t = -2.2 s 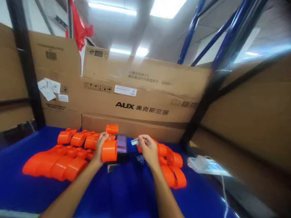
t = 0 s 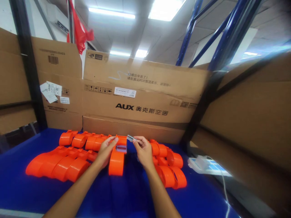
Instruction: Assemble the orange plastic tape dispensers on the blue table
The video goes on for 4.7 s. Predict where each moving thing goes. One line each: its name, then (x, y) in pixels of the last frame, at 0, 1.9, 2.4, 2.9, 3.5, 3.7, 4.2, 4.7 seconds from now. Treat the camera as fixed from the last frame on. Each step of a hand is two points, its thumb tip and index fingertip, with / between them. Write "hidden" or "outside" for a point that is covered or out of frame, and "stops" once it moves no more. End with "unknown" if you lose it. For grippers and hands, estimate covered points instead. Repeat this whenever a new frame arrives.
orange tape dispenser body: (117, 159) (112, 159) (117, 161) (121, 163) (120, 166) stops
small metal blade: (131, 139) (122, 136) (122, 137) (122, 137) hidden hidden hidden hidden
black plastic blade cover: hidden hidden (125, 156) (132, 139) (127, 142) (125, 141) (122, 140) (122, 140)
right hand: (133, 140)/(134, 138) (131, 144)/(127, 137) (122, 157)/(120, 154) (134, 141)/(133, 137) (131, 145)/(130, 139) (130, 145)/(129, 138) (128, 146)/(126, 136) (138, 149)/(137, 148)

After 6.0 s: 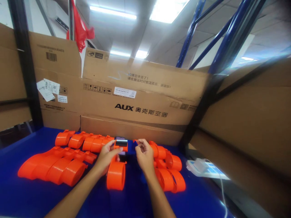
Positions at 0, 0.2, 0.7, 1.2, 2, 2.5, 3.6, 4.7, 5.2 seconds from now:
blue plastic guide piece: (135, 147) (134, 147) (132, 145) (129, 146) (129, 147) (128, 145) hidden (118, 142) (119, 140)
right hand: (137, 146)/(137, 144) (136, 146)/(136, 148) (133, 146)/(135, 146) (128, 148)/(129, 150) (128, 149)/(126, 147) (136, 143)/(132, 137) (129, 148)/(127, 145) (132, 138)/(131, 137) (127, 144)/(124, 135)

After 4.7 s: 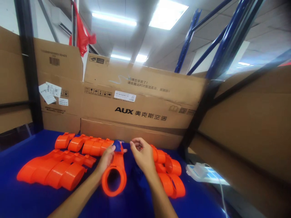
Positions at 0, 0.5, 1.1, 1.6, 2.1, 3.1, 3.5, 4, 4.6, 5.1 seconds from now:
orange tape dispenser body: (115, 173) (117, 170) (125, 163) (128, 163) (127, 157) (123, 146) (122, 146) (134, 153) (127, 155) (119, 149)
black plastic blade cover: hidden hidden hidden hidden hidden hidden hidden (126, 137) (124, 133) (109, 135)
blue plastic guide piece: (118, 146) (119, 143) (120, 144) (122, 145) (126, 147) (125, 153) (124, 154) (134, 143) (126, 144) (116, 141)
left hand: (116, 145)/(122, 141) (115, 143)/(127, 141) (115, 145)/(117, 142) (117, 148)/(117, 140) (116, 149)/(114, 136) (118, 149)/(113, 140) (117, 148)/(112, 141) (119, 152)/(120, 140) (122, 153)/(122, 144) (116, 144)/(115, 142)
right hand: (132, 142)/(131, 141) (127, 148)/(124, 139) (129, 151)/(128, 142) (129, 151)/(128, 144) (130, 152)/(130, 141) (126, 158)/(127, 144) (125, 159)/(127, 144) (141, 148)/(137, 139) (139, 146)/(131, 146) (122, 163)/(122, 145)

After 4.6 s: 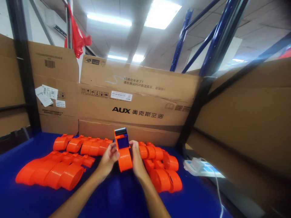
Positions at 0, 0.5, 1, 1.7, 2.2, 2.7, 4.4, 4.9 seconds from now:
orange tape dispenser body: (124, 153) (117, 148) (122, 144) (133, 142) (132, 145) (130, 146) stops
black plastic blade cover: (121, 131) (107, 134) (119, 131) (132, 134) hidden hidden hidden hidden
blue plastic guide piece: (123, 142) (113, 140) (118, 147) hidden hidden hidden hidden hidden
orange tape dispenser body: (142, 150) (142, 150) (142, 150) (142, 150) (142, 150) (142, 150) (142, 143) (122, 140)
left hand: (119, 151)/(119, 143) (113, 143)/(113, 141) (110, 142)/(118, 140) (135, 159)/(134, 158) (140, 158)/(141, 154) (140, 165)/(136, 165) (133, 150)/(132, 155) (118, 139)/(120, 134)
right hand: (136, 143)/(128, 144) (119, 161)/(119, 144) (130, 147)/(130, 136) (136, 142)/(139, 135) (133, 142)/(135, 137) (133, 147)/(132, 139) (141, 144)/(144, 141) (124, 153)/(126, 150)

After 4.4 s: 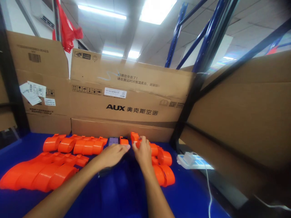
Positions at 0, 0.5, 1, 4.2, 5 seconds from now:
orange tape dispenser body: (135, 140) (116, 138) (102, 143) (99, 154) (107, 162)
small metal blade: hidden hidden hidden (120, 141) (128, 137)
left hand: (127, 147)/(126, 152) (112, 137)/(115, 132) (99, 134)/(101, 133) (104, 137)/(105, 144) (112, 142)/(114, 143)
right hand: (136, 141)/(139, 138) (118, 151)/(120, 148) (116, 154)/(116, 156) (119, 142)/(119, 139) (128, 139)/(128, 138)

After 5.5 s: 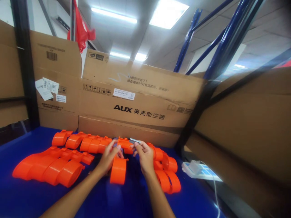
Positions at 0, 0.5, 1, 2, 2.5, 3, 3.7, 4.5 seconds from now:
orange tape dispenser body: (119, 165) (117, 164) (117, 165) (120, 165) (111, 156) (115, 159) (120, 163) (121, 166)
small metal blade: (135, 141) (134, 141) (132, 142) (125, 140) (117, 134) (119, 135) (123, 137) (124, 139)
black plastic blade cover: hidden hidden hidden hidden hidden hidden (133, 140) (126, 141)
left hand: (120, 144)/(121, 144) (118, 143)/(120, 143) (120, 144)/(122, 145) (122, 145)/(124, 145) (114, 139)/(112, 147) unknown
right hand: (135, 142)/(134, 142) (134, 143)/(132, 144) (132, 144)/(131, 145) (132, 145)/(130, 143) (131, 150)/(129, 150) (139, 180)/(136, 167) (131, 142)/(136, 141) (127, 144)/(131, 148)

